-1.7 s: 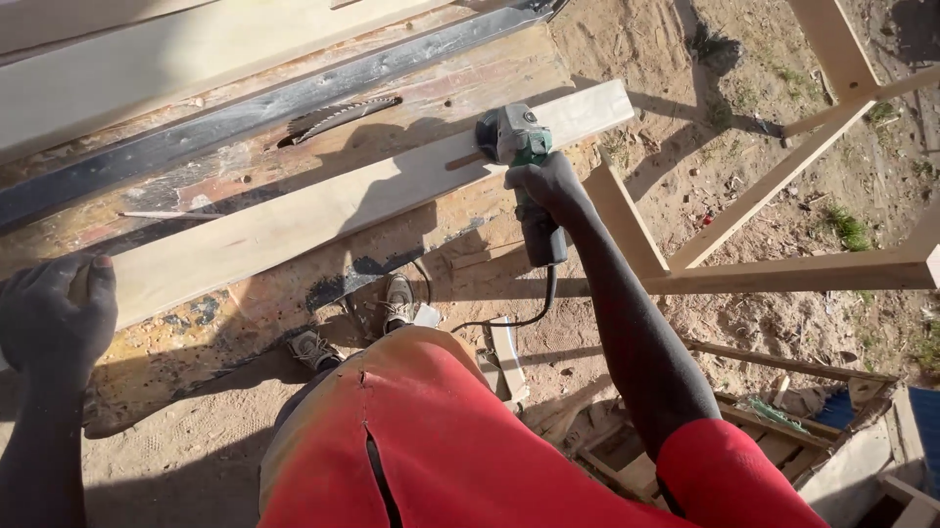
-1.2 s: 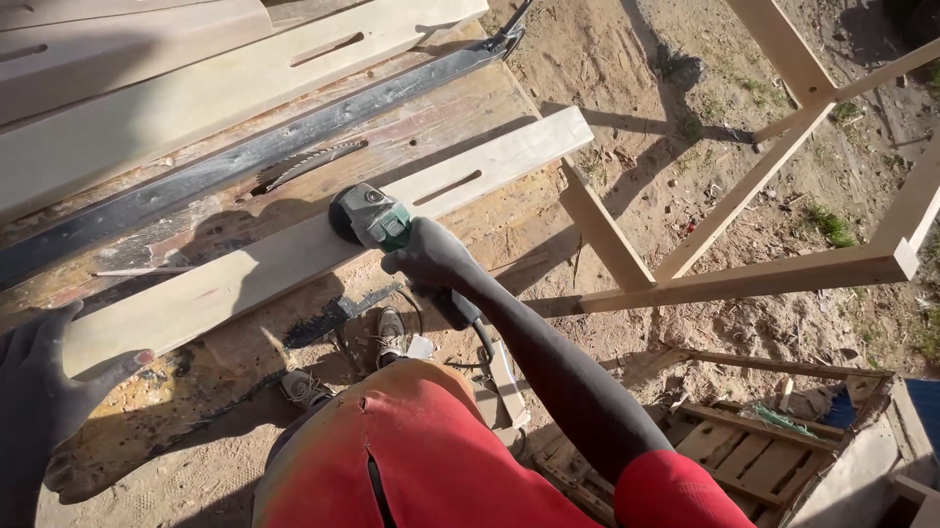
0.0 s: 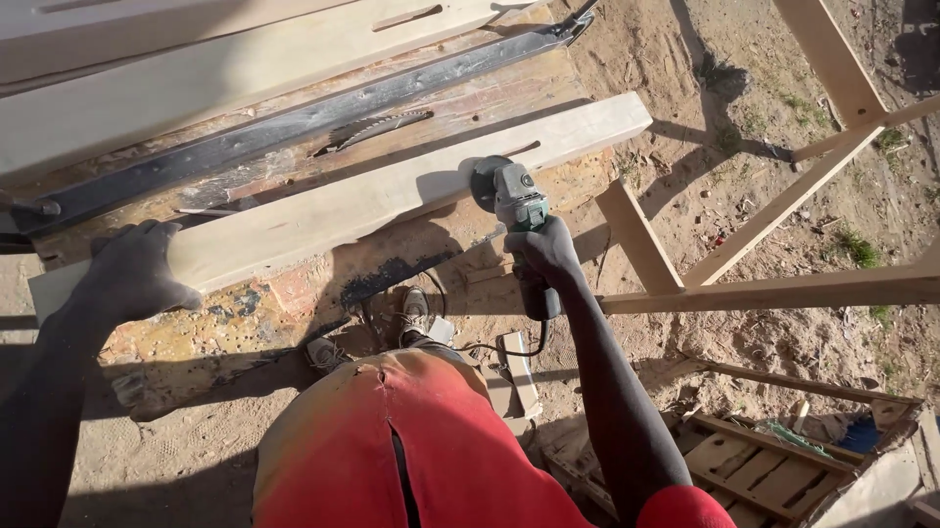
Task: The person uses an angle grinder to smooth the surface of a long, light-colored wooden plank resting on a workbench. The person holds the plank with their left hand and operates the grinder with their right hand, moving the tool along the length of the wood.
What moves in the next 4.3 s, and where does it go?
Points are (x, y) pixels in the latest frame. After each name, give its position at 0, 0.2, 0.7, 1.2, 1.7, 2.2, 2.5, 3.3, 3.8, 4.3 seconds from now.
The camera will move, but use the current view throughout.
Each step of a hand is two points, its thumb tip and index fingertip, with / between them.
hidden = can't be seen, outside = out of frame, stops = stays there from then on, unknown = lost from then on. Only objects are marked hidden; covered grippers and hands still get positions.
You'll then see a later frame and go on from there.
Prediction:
green and grey angle grinder: (524, 223) (471, 223) (459, 238) (351, 264) (514, 222) (495, 228) (555, 180) (563, 152) (501, 203) (528, 211)
long pale wooden plank with slot: (360, 202) (351, 205) (344, 208) (371, 201) (371, 199) (377, 206) (373, 207) (368, 223) (366, 231) (360, 232)
left hand: (196, 311)/(176, 234) (187, 309)/(166, 260) (177, 302)/(165, 269) (171, 290)/(178, 236) (181, 301)/(179, 240) (220, 298)/(180, 237) (236, 289)/(200, 239) (260, 283)/(260, 243) (261, 268)/(266, 237) (260, 272)/(258, 241)
right hand: (508, 251)/(512, 246) (455, 254)/(465, 252) (449, 269)/(455, 264) (337, 310)/(356, 291) (496, 249)/(506, 249) (470, 250)/(483, 252) (526, 207)/(542, 200) (539, 171)/(560, 165) (484, 232)/(498, 218) (508, 238)/(523, 227)

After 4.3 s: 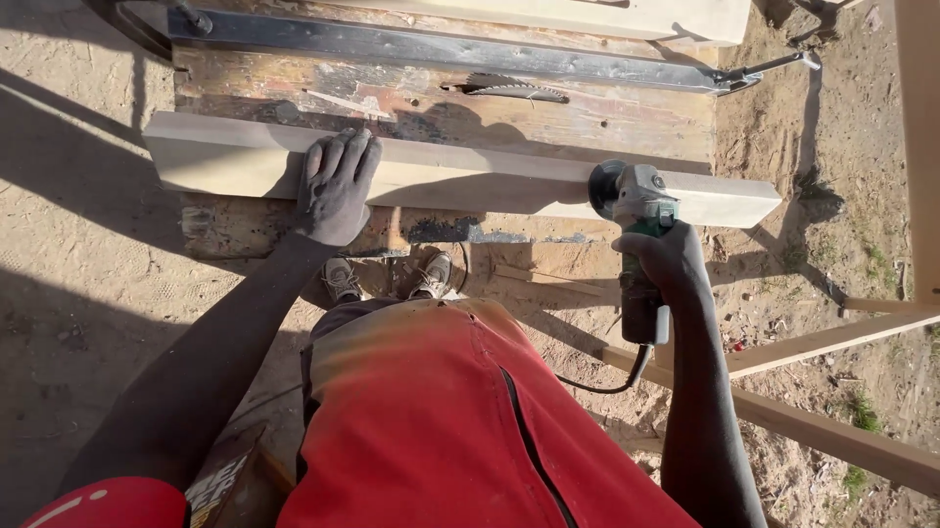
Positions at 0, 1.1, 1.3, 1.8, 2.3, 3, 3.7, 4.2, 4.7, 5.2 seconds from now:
green and grey angle grinder: (642, 232) (553, 200) (581, 207) (582, 186) (552, 191) (556, 205) (466, 200) (480, 202) (497, 217) (434, 214)
long pale wooden plank with slot: (467, 177) (452, 166) (464, 163) (465, 156) (478, 166) (501, 176) (469, 177) (452, 166) (435, 162) (475, 175)
left hand: (361, 171)/(376, 141) (344, 186)/(364, 137) (345, 184)/(363, 130) (307, 161)/(307, 114) (332, 183)/(342, 126) (319, 129)/(278, 111) (204, 186)/(165, 165) (205, 185)/(179, 170) (208, 187)/(178, 168) (209, 184)/(188, 172)
right hand: (611, 248)/(626, 245) (523, 223)/(542, 219) (549, 228)/(566, 224) (554, 204)/(568, 200) (529, 216)/(546, 206) (533, 233)/(550, 225) (447, 237)/(471, 218) (451, 231)/(477, 220) (465, 242)/(486, 237) (410, 249)/(438, 235)

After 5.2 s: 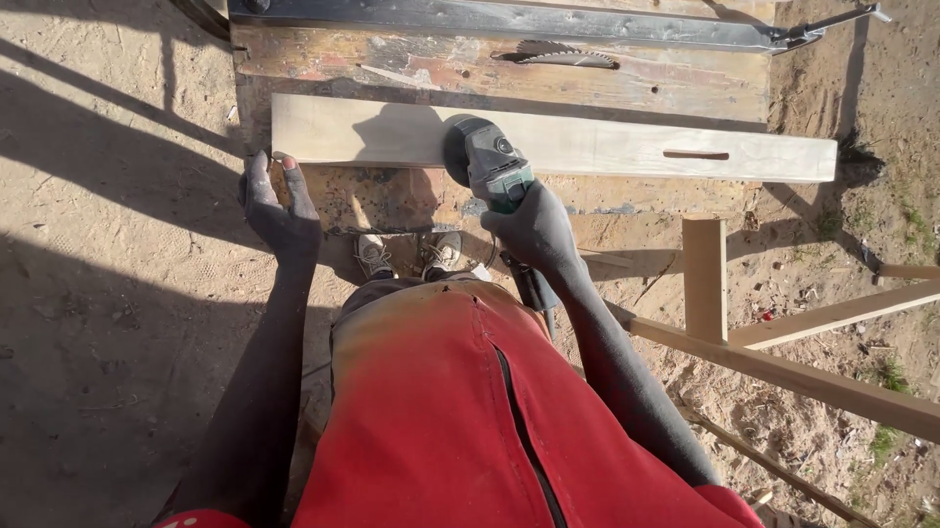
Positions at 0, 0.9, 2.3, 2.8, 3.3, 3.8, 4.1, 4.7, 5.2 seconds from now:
green and grey angle grinder: (505, 188) (551, 165) (759, 168) (528, 150) (703, 166) (424, 154) (332, 141) (459, 175) (330, 168)
long pale wooden plank with slot: (555, 147) (577, 144) (568, 145) (590, 144) (592, 142) (540, 143) stops
left hand: (288, 165)/(267, 153) (291, 170)/(287, 152) (289, 163)/(291, 157) (282, 166)/(277, 147) (279, 163)/(281, 147) (224, 176)/(233, 158) (220, 181)/(240, 185) (209, 181)/(232, 168) (206, 183)/(231, 168)
right hand: (483, 223)/(507, 208) (543, 205)/(561, 203) (733, 183)/(743, 178) (532, 180)/(545, 173) (678, 183)/(683, 167) (402, 202)/(430, 179) (313, 201)/(345, 171) (434, 203)/(445, 184) (307, 217)/(343, 197)

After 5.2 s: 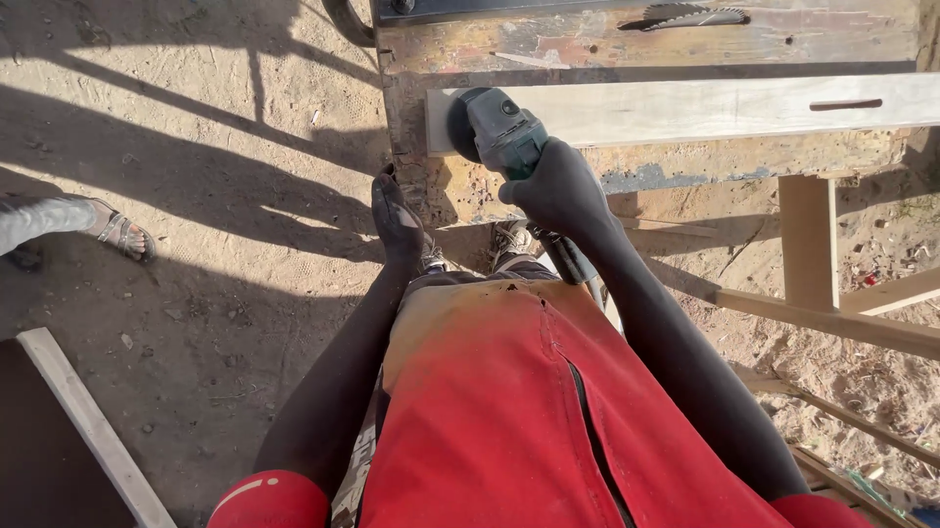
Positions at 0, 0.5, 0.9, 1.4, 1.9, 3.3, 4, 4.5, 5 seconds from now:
green and grey angle grinder: (517, 154) (697, 181) (562, 178) (515, 175) (520, 181) (653, 129) (737, 47) (549, 36) (512, 36)
left hand: (381, 182)/(394, 166) (403, 197)/(392, 175) (387, 183)/(394, 172) (387, 195)/(406, 193) (391, 194)/(411, 194) (435, 146)/(412, 140) (440, 142)/(427, 132) (411, 119)/(406, 105) (417, 127)/(416, 115)
right hand: (501, 203)/(523, 182) (659, 205)/(677, 197) (552, 219)/(575, 205) (511, 220)/(531, 197) (517, 225)/(535, 202) (634, 158)/(648, 153) (714, 76)/(721, 72) (530, 65)/(537, 64) (490, 69)/(506, 62)

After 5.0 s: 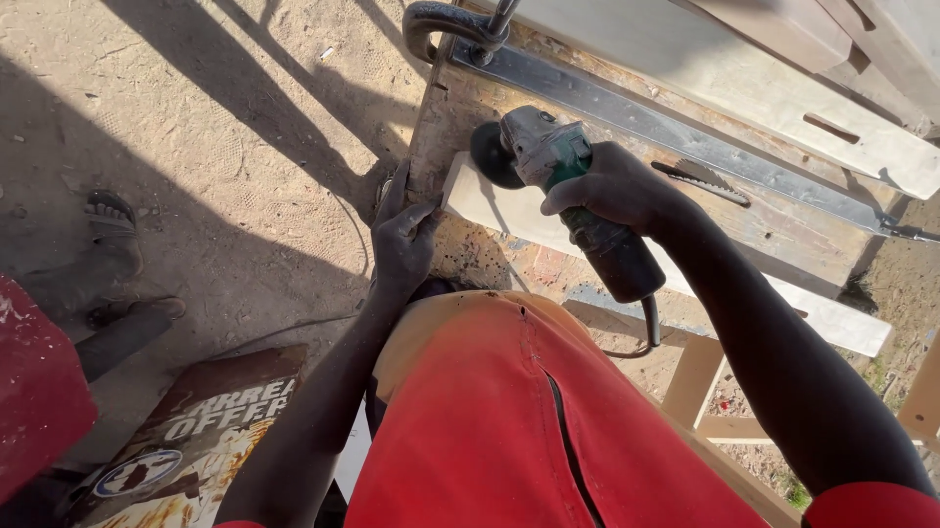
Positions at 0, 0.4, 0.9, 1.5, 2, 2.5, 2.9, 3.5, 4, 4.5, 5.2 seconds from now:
green and grey angle grinder: (570, 188) (690, 255) (543, 186) (691, 300) (601, 280) (553, 272) (553, 273) (545, 277) (565, 286) (578, 286) (605, 302)
left hand: (441, 202)/(445, 189) (438, 214)/(436, 201) (437, 215)/(437, 203) (441, 213)/(423, 213) (375, 206)/(393, 215) (382, 188)/(391, 202) (396, 182)/(404, 192) (387, 193)/(400, 200) stops
right hand: (538, 209)/(553, 201) (667, 268)/(669, 263) (526, 218)/(529, 199) (660, 329)/(674, 313) (563, 320)/(588, 293) (516, 299)/(550, 283) (516, 293)/(551, 280) (507, 297)/(543, 285) (527, 305)/(558, 291) (538, 300)/(567, 289) (570, 313)/(591, 304)

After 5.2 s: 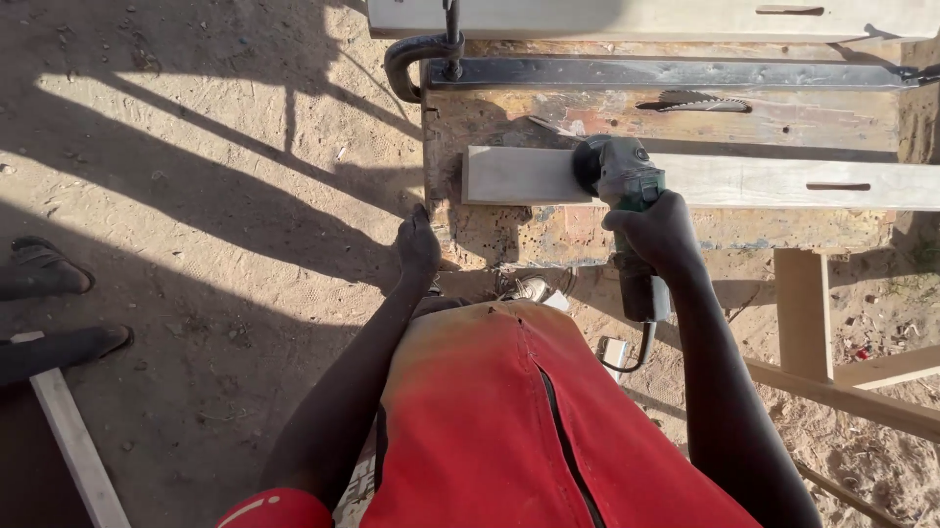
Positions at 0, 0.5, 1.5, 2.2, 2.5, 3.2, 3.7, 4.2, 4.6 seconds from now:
green and grey angle grinder: (632, 208) (554, 189) (596, 210) (590, 227) (525, 223) (524, 202) (499, 199) (512, 199) (669, 198)
left hand: (417, 207)/(432, 217) (417, 211)/(432, 223) (418, 214)/(428, 215) (416, 212)/(431, 218) (408, 214)/(426, 226) (416, 211)/(431, 224) (419, 218)/(433, 231) (421, 221)/(428, 225) (412, 204)/(411, 209)
right hand: (603, 228)/(622, 219) (529, 217)/(555, 201) (569, 230)/(593, 219) (561, 251)/(588, 243) (509, 259)/(531, 244) (506, 237)/(529, 225) (481, 234)/(510, 218) (483, 232)/(517, 214) (638, 206)/(657, 211)

